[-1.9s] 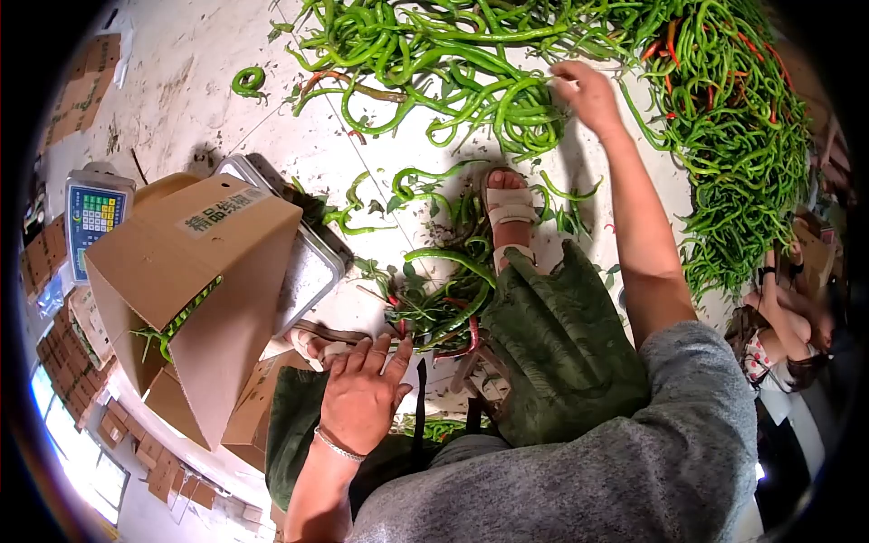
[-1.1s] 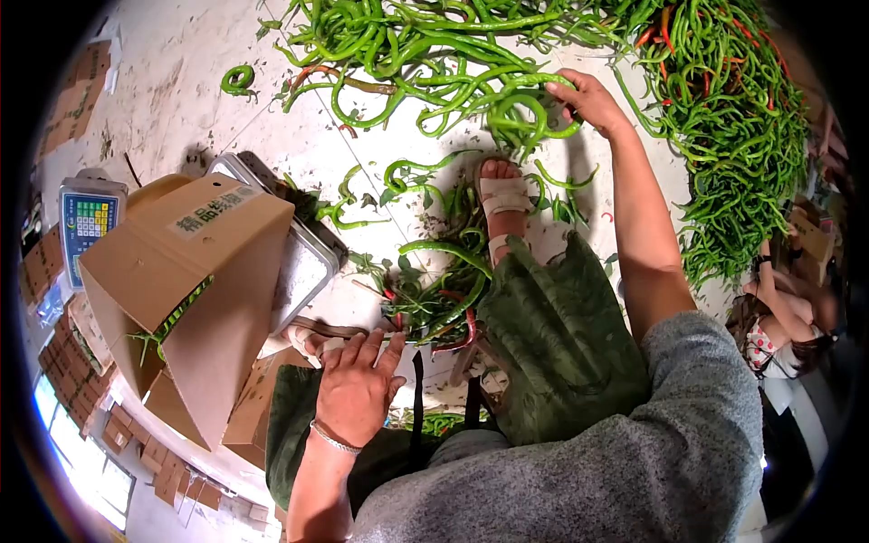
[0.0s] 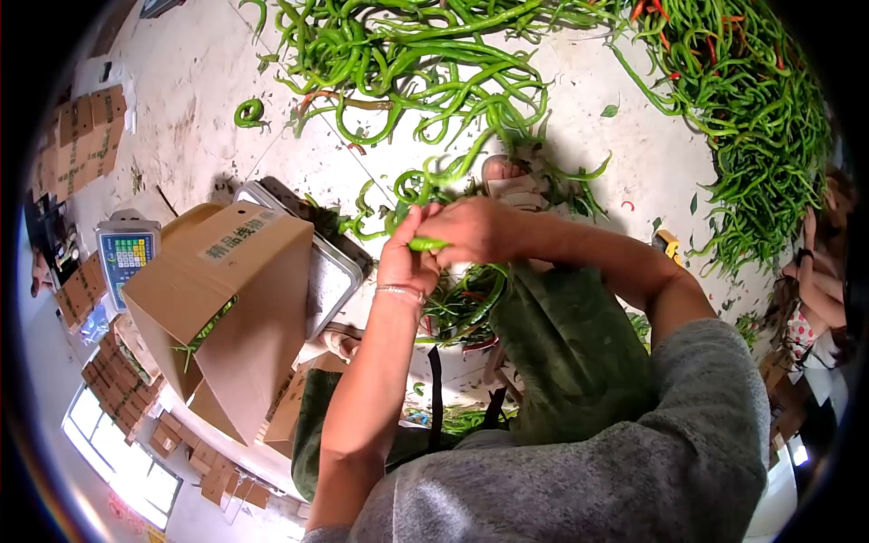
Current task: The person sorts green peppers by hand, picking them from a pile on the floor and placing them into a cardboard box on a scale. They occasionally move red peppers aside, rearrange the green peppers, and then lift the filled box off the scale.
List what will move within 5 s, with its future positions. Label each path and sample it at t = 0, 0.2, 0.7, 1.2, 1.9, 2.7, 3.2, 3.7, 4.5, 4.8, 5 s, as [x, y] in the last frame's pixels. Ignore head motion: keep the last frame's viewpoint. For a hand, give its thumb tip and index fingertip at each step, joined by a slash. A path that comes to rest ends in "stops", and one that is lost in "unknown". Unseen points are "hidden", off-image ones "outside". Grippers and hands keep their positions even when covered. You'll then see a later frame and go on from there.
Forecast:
bundle of long green peppers: [428, 243] [427, 239] [426, 247] [434, 239] [406, 173] [366, 207] [341, 221] [344, 166] [115, 516] [177, 380] [188, 372]
left hand: [416, 209]/[431, 207] [403, 215]/[414, 226] [394, 226]/[416, 230] [418, 234]/[417, 211] [418, 185]/[427, 168] [387, 250]/[404, 205] [364, 265]/[378, 219] [383, 217]/[377, 174] [159, 524]/[115, 467] [205, 438]/[167, 407] [175, 429]/[153, 410]
right hand: [444, 258]/[428, 240] [454, 131]/[448, 113] [482, 89]/[481, 71] [495, 63]/[492, 51] [438, 102]/[447, 102] [479, 58]/[479, 54] [442, 129]/[435, 115] [395, 207]/[393, 143] [201, 527]/[136, 468] [265, 467]/[249, 437] [364, 402]/[353, 374]

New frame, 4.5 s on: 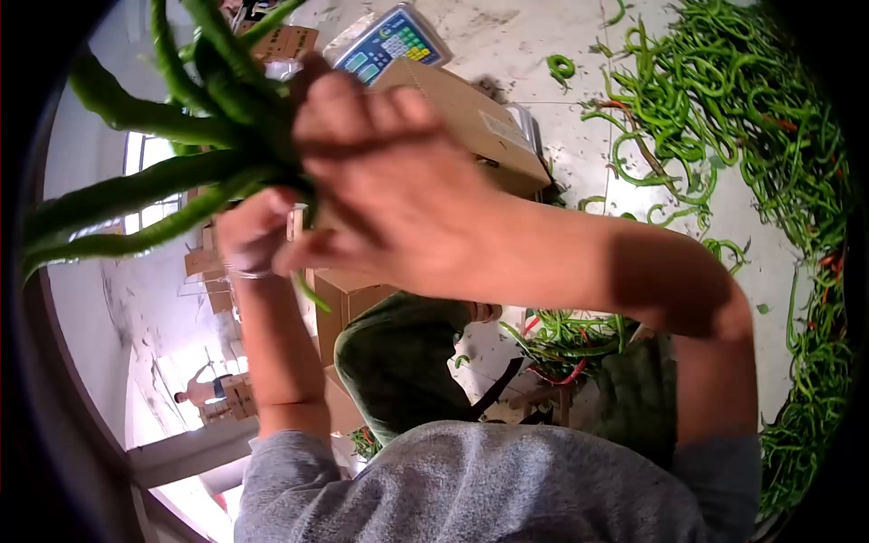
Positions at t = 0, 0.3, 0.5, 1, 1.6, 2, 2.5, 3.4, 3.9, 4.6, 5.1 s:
bundle of long green peppers: [217, 136] [367, 157] [383, 163] [403, 163] [396, 183] stops
long curved green pepper: hidden hidden hidden hidden hidden hidden hidden [275, 208] [429, 159] [307, 172] [266, 194]
left hand: [269, 209]/[292, 116] [327, 218]/[322, 164] [311, 183]/[303, 153] [407, 204]/[418, 162] [497, 367]/[504, 353] [509, 349]/[528, 321] [505, 322]/[525, 295] [456, 355]/[483, 345] [473, 380]/[497, 369] [454, 370]/[480, 359] [450, 377]/[474, 367]
right hand: [302, 267]/[320, 147] [402, 290]/[411, 257] [535, 324]/[530, 300] [551, 309]/[536, 283] [463, 154]/[461, 127] [329, 230]/[327, 216] [322, 209]/[333, 200] [258, 234]/[255, 225] [427, 150]/[443, 135] [285, 166]/[303, 173] [244, 208]/[270, 219]

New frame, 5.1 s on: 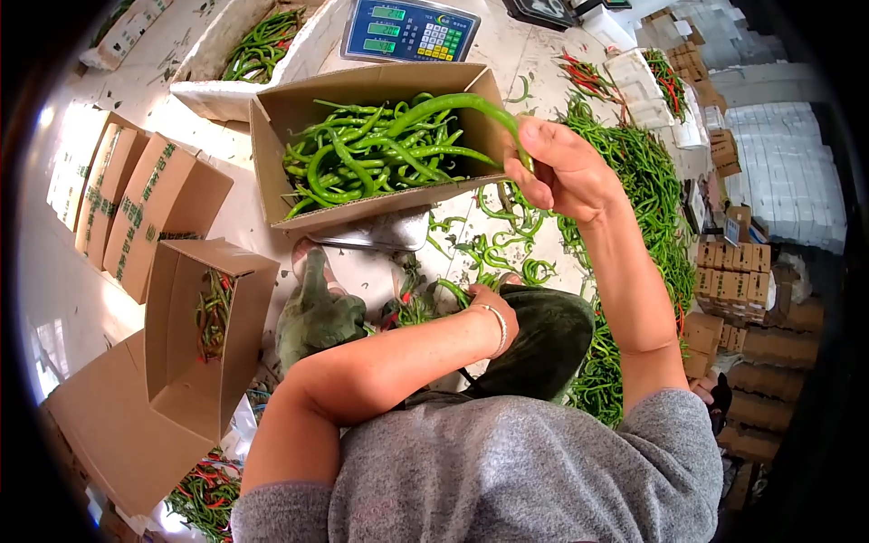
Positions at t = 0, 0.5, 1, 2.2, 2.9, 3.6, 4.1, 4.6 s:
long curved green pepper: [462, 100] [436, 79] outside [491, 106] [350, 108] [333, 112] stops
left hand: [483, 345]/[488, 334] [501, 348]/[504, 334] [499, 342]/[502, 330] [494, 334]/[498, 323] [498, 335]/[497, 324] [495, 336]/[497, 321] [493, 333]/[497, 318] [487, 336]/[495, 320]
right hand: [527, 120]/[523, 151] [565, 178]/[543, 168] [473, 3]/[460, 21] [575, 17]/[548, 21] [386, 102]/[383, 97] [361, 18]/[371, 9] [378, 151]/[369, 136] [417, 142]/[408, 136]

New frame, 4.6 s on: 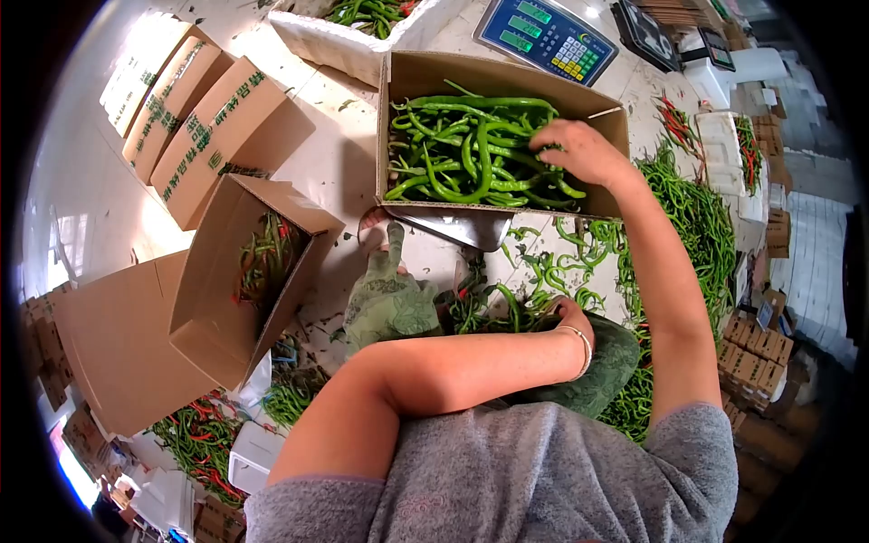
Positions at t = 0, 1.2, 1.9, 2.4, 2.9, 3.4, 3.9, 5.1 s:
right hand: [545, 159]/[538, 148] [426, 166]/[418, 154] [503, 120]/[491, 104] [515, 135]/[508, 100] [558, 112]/[553, 87] [550, 173]/[550, 171] [551, 132]/[550, 94] [488, 207]/[450, 152]

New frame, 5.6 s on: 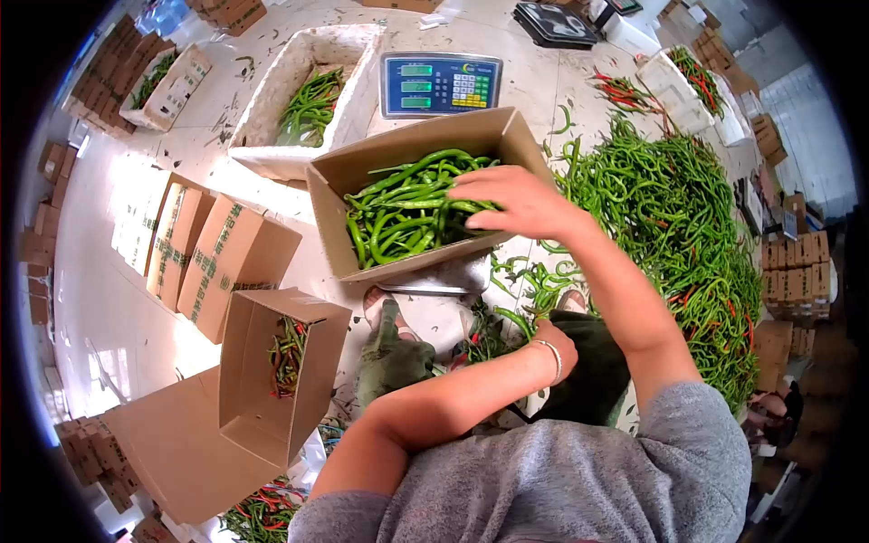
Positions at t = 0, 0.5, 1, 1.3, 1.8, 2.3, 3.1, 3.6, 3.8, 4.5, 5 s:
tangled bunch of green peppers: hidden [588, 193] [588, 193] [586, 219] [581, 216] [578, 216] [587, 217] [626, 223] [656, 215] [591, 111] [442, 228]
left hand: [555, 364]/[553, 361] [554, 353]/[562, 335] [545, 328]/[556, 307] [557, 328]/[571, 306] [558, 338]/[572, 315] [559, 340]/[571, 317] [559, 339]/[572, 315] [561, 347]/[573, 325] [567, 344]/[578, 328] [551, 352]/[551, 345] [546, 353]/[546, 344]
right hand: [481, 226]/[459, 196] [616, 257]/[631, 233] [576, 209]/[577, 181] [586, 255]/[590, 229] [586, 255]/[587, 226] [590, 252]/[589, 226] [600, 232]/[604, 213] [655, 238]/[649, 223] [690, 240]/[682, 221] [682, 145]/[623, 84] [505, 138]/[489, 124]

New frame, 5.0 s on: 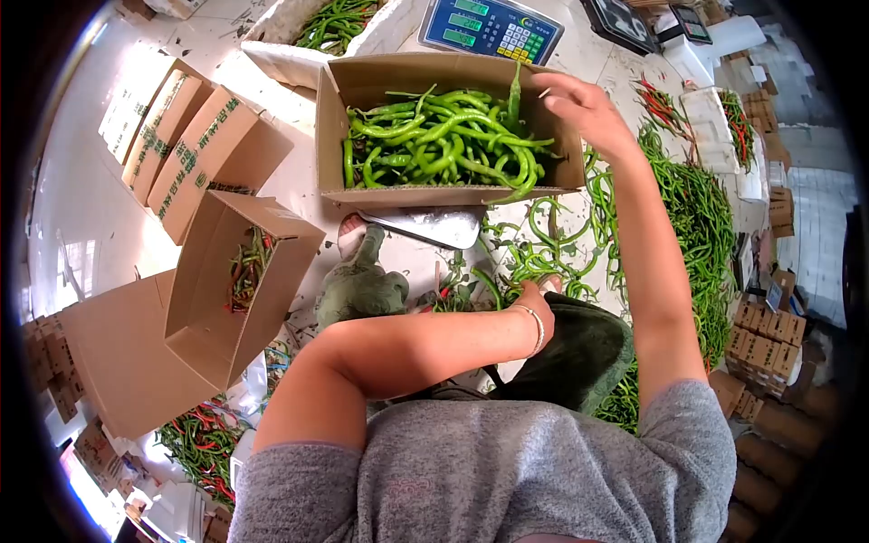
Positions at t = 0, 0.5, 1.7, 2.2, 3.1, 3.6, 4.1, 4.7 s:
left hand: [521, 333]/[522, 324] [523, 336]/[523, 328] [524, 344]/[525, 332] [519, 353]/[520, 342] [515, 352]/[515, 340] [510, 355]/[514, 340] [512, 354]/[516, 339] [512, 369]/[512, 358]
right hand: [554, 101]/[540, 81] [621, 149]/[617, 135] [583, 206]/[590, 220] [523, 202]/[515, 163] [525, 225]/[512, 193] [513, 170]/[506, 163] [505, 156]/[512, 158] [577, 177]/[578, 168]

